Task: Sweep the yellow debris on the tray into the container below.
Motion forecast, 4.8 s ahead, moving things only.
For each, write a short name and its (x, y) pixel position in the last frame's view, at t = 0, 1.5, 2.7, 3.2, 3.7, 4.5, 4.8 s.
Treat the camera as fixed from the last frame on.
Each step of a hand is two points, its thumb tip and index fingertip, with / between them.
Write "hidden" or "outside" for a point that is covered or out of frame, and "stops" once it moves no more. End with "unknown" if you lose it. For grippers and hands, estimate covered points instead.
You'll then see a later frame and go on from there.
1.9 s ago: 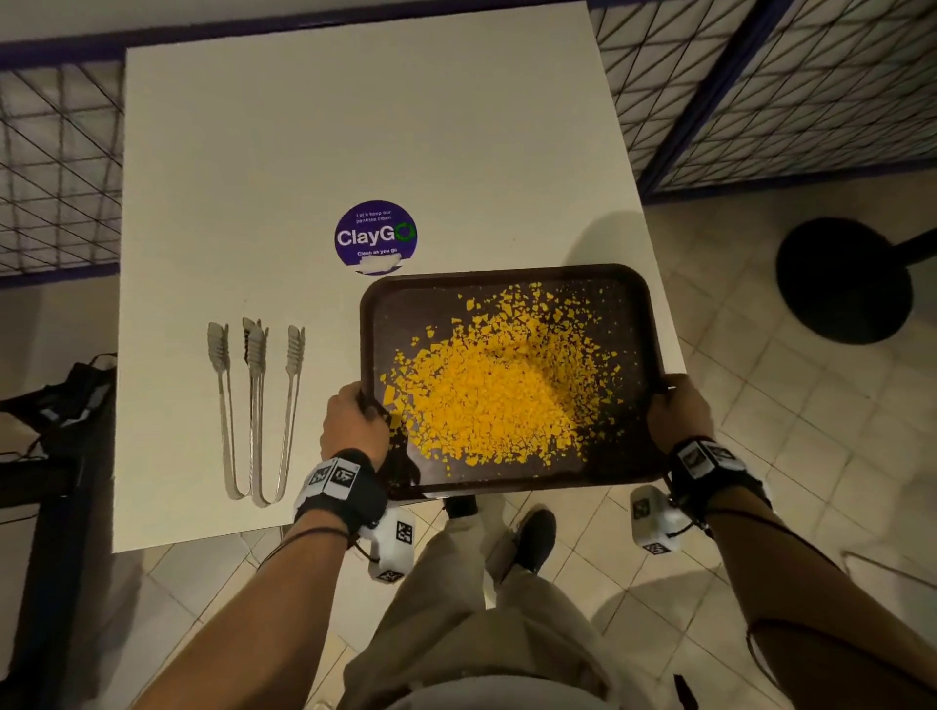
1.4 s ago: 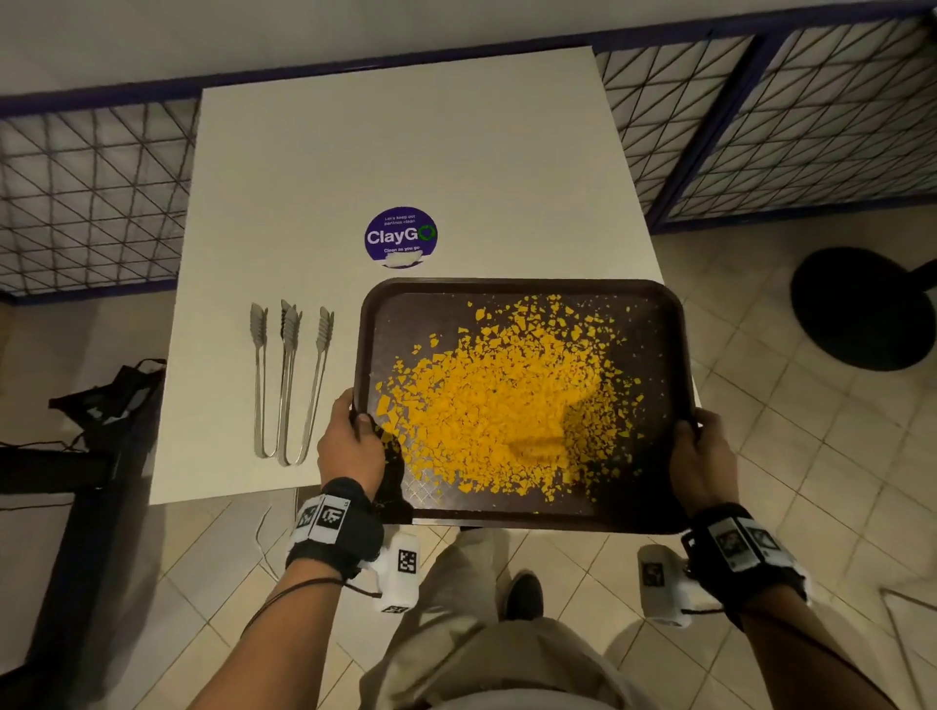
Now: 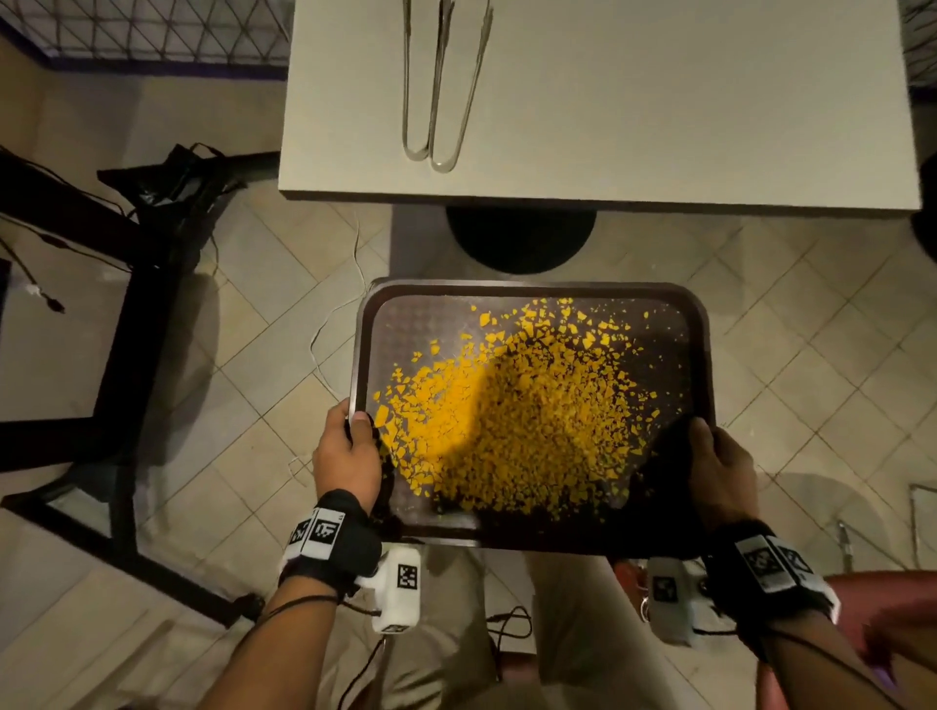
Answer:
brown plastic tray: (531, 416) (519, 354) (509, 315) (509, 316) (513, 314) (509, 313) (505, 313)
pile of yellow debris: (512, 416) (505, 353) (487, 312) stops
left hand: (355, 411)/(360, 401) (412, 345)/(408, 333) (524, 389)/(520, 356) (479, 361)/(469, 333) (473, 376)/(466, 352) (481, 382)/(477, 359) (515, 395)/(519, 368)
right hand: (698, 421)/(683, 430) (606, 358)/(599, 367) (576, 326)/(580, 337) (573, 327)/(576, 338) (574, 329)/(576, 337) (570, 328)/(564, 336) (569, 329)/(565, 333)

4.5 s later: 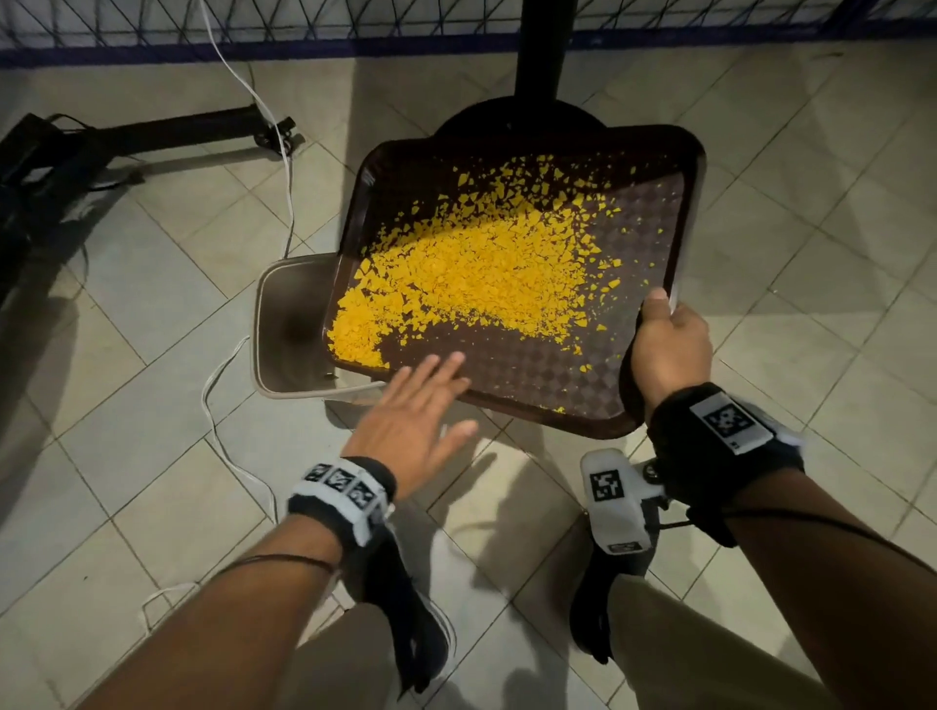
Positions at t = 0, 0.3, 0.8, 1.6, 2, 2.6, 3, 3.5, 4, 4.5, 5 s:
pile of yellow debris: (480, 268) (477, 270) (473, 270) (465, 261) (453, 263) (444, 260) (419, 267) (424, 267) (404, 274) (391, 282) (381, 275)
left hand: (472, 425)/(463, 381) (550, 447)/(552, 389) (465, 376)/(441, 328) (500, 341)/(472, 293) (577, 354)/(572, 296) (628, 332)/(634, 276) (501, 306)/(474, 262) (599, 283)/(592, 229) (622, 275)/(626, 213) (517, 271)/(491, 226) (567, 216)/(536, 164)
right hand: (663, 285)/(643, 314) (662, 285)/(644, 306) (660, 284)/(637, 308) (669, 284)/(640, 316) (664, 284)/(633, 321) (663, 278)/(631, 300) (666, 281)/(634, 307) (685, 271)/(640, 289) (671, 274)/(635, 287) (670, 269)/(626, 295) (665, 274)/(629, 300)

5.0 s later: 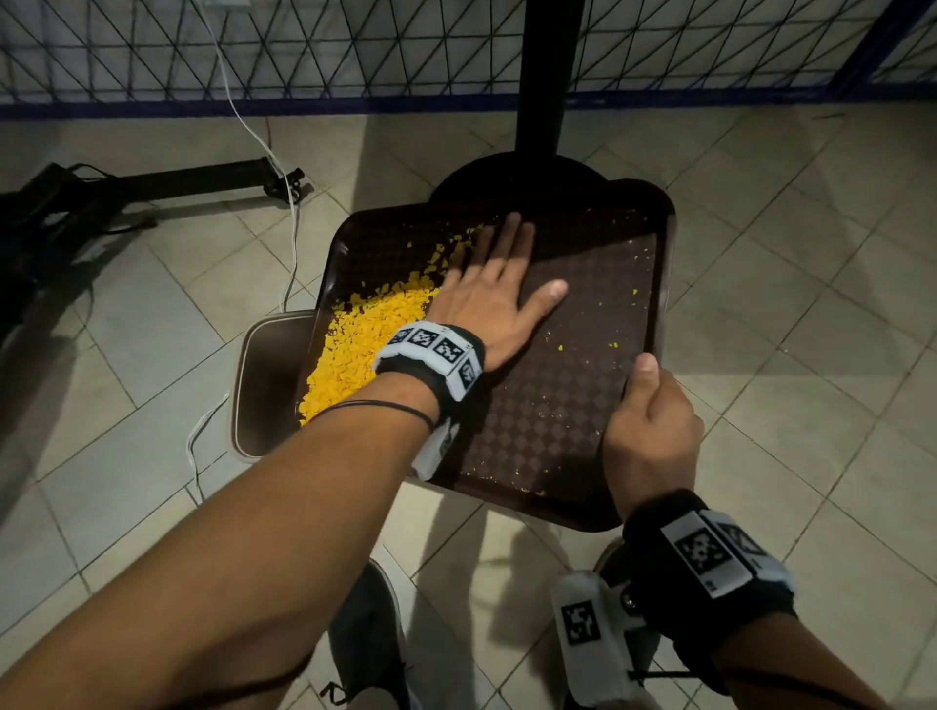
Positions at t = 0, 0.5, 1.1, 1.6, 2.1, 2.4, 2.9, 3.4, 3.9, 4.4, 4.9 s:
pile of yellow debris: (360, 340) (339, 321) (381, 361) (385, 360) (342, 355) (354, 360) (376, 389) (367, 389) (375, 366) (340, 382) (344, 380)
left hand: (555, 286)/(525, 230) (431, 305)/(394, 277) (374, 334)/(345, 316) (398, 293)/(365, 295) (492, 333)/(472, 273) (524, 342)/(499, 286) (413, 300)/(382, 282) (369, 312)/(339, 301) (370, 358)/(343, 330) (528, 393)/(506, 326) (618, 338)/(625, 270)
right hand: (656, 355)/(619, 376) (649, 357)/(621, 391) (647, 360)/(617, 391) (645, 358)/(613, 389) (645, 356)/(611, 386) (650, 355)/(610, 370) (647, 354)/(612, 384) (649, 356)/(614, 386) (641, 354)/(608, 383) (656, 350)/(602, 359) (654, 349)/(606, 346)

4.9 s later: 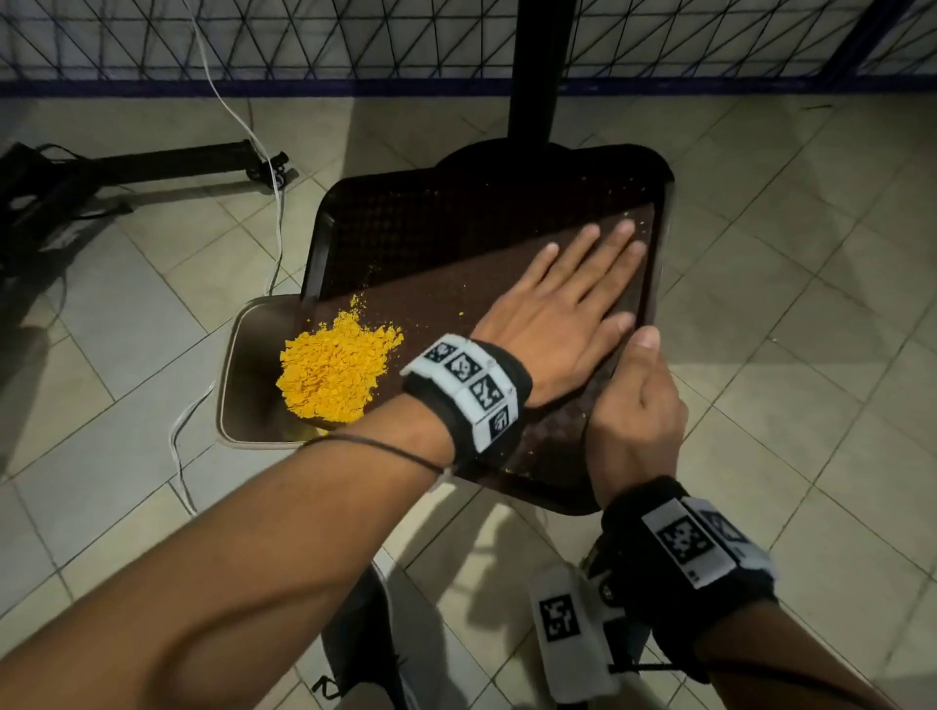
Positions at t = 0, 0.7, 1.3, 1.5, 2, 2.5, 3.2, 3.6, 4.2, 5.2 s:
pile of yellow debris: (335, 367) (299, 352) (326, 375) (310, 362) (319, 378) (317, 378) (313, 381) (321, 367) (322, 376) (334, 359)
left hand: (619, 323)/(626, 254) (414, 299)/(378, 268) (528, 399)/(513, 323) (419, 376)/(384, 322) (588, 363)/(591, 291) (543, 382)/(538, 308) (554, 472)/(538, 376) (411, 453)/(393, 389) (388, 483)/(391, 428) (368, 368)/(335, 327)
right hand: (658, 333)/(607, 331) (642, 331)/(605, 350) (632, 330)/(599, 351) (638, 326)/(602, 353) (633, 329)/(593, 345) (635, 327)/(594, 352) (631, 329)/(594, 357) (643, 330)/(607, 358) (643, 328)/(606, 358) (630, 330)/(602, 363)

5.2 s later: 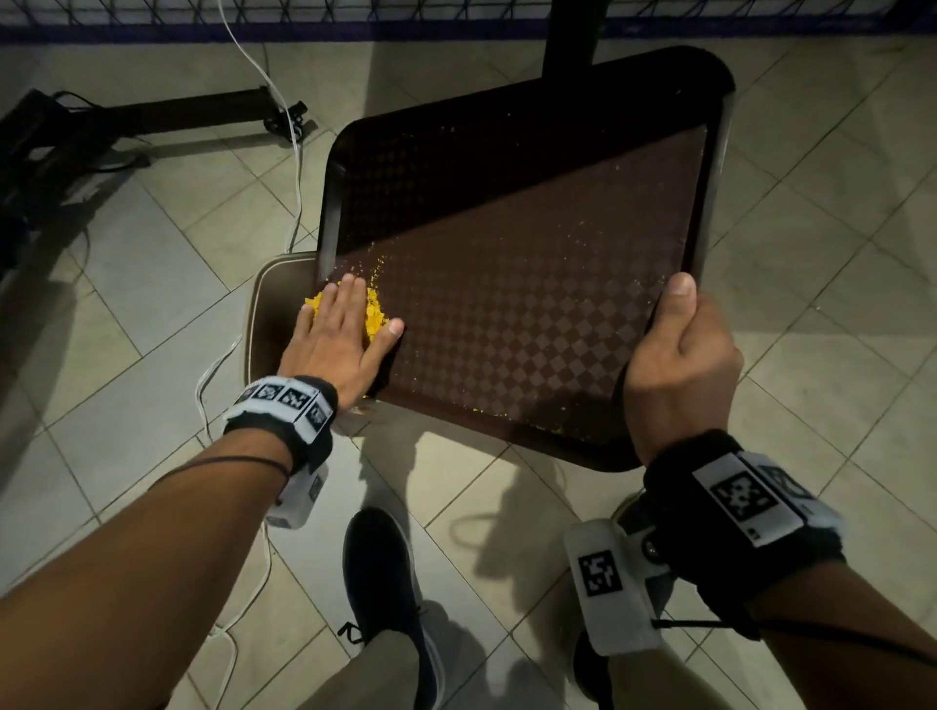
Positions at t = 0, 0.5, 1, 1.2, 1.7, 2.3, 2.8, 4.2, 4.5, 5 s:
brown plastic tray: (517, 256) (514, 253) (509, 253) (508, 252) (508, 256) (502, 251) (505, 245) (495, 221) (490, 211) (473, 196)
pile of yellow debris: (360, 313) (355, 358) (335, 399) (325, 384) (298, 343) (315, 369) (325, 360) (362, 397) (354, 362) (361, 404)
left hand: (395, 323)/(360, 281) (376, 285)/(342, 255) (394, 292)/(365, 251) (419, 261)/(380, 225) (431, 275)/(390, 226) (437, 379)/(405, 318) (410, 405)/(390, 360) (378, 352)/(352, 331) (394, 367)/(373, 357) (377, 353)/(352, 331)
right hand: (688, 280)/(652, 317) (685, 280)/(647, 315) (679, 282)/(644, 318) (675, 283)/(638, 317) (675, 285)/(641, 320) (670, 281)/(641, 320) (675, 278)/(645, 318) (663, 261)/(637, 296) (662, 253)/(635, 289) (651, 241)/(621, 270)

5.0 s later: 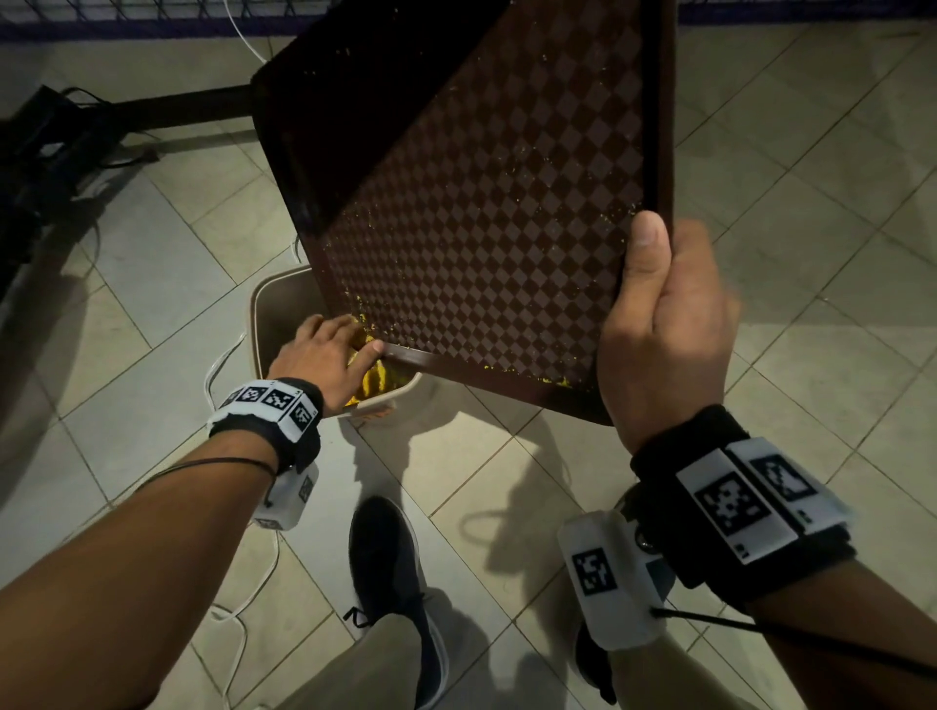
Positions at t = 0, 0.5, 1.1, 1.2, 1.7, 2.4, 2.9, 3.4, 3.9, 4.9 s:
brown plastic tray: (471, 182) (475, 179) (473, 180) (475, 183) (477, 195) (470, 194) (481, 180) (483, 173) (474, 165) (488, 154)
left hand: (380, 342)/(356, 322) (377, 349)/(355, 342) (452, 380)/(450, 351) (506, 417)/(511, 370) (485, 449)/(517, 379) (377, 374)/(366, 347) (363, 338)/(344, 306) (359, 350)/(344, 312) (362, 361)/(348, 321) (356, 353)/(347, 303)
right hand: (648, 224)/(619, 254) (662, 222)/(626, 246) (657, 221)/(628, 250) (658, 223)/(627, 254) (656, 232)/(630, 270) (649, 230)/(620, 266) (667, 220)/(639, 254) (676, 214)/(646, 252) (670, 206)/(639, 241) (693, 200)/(659, 236)

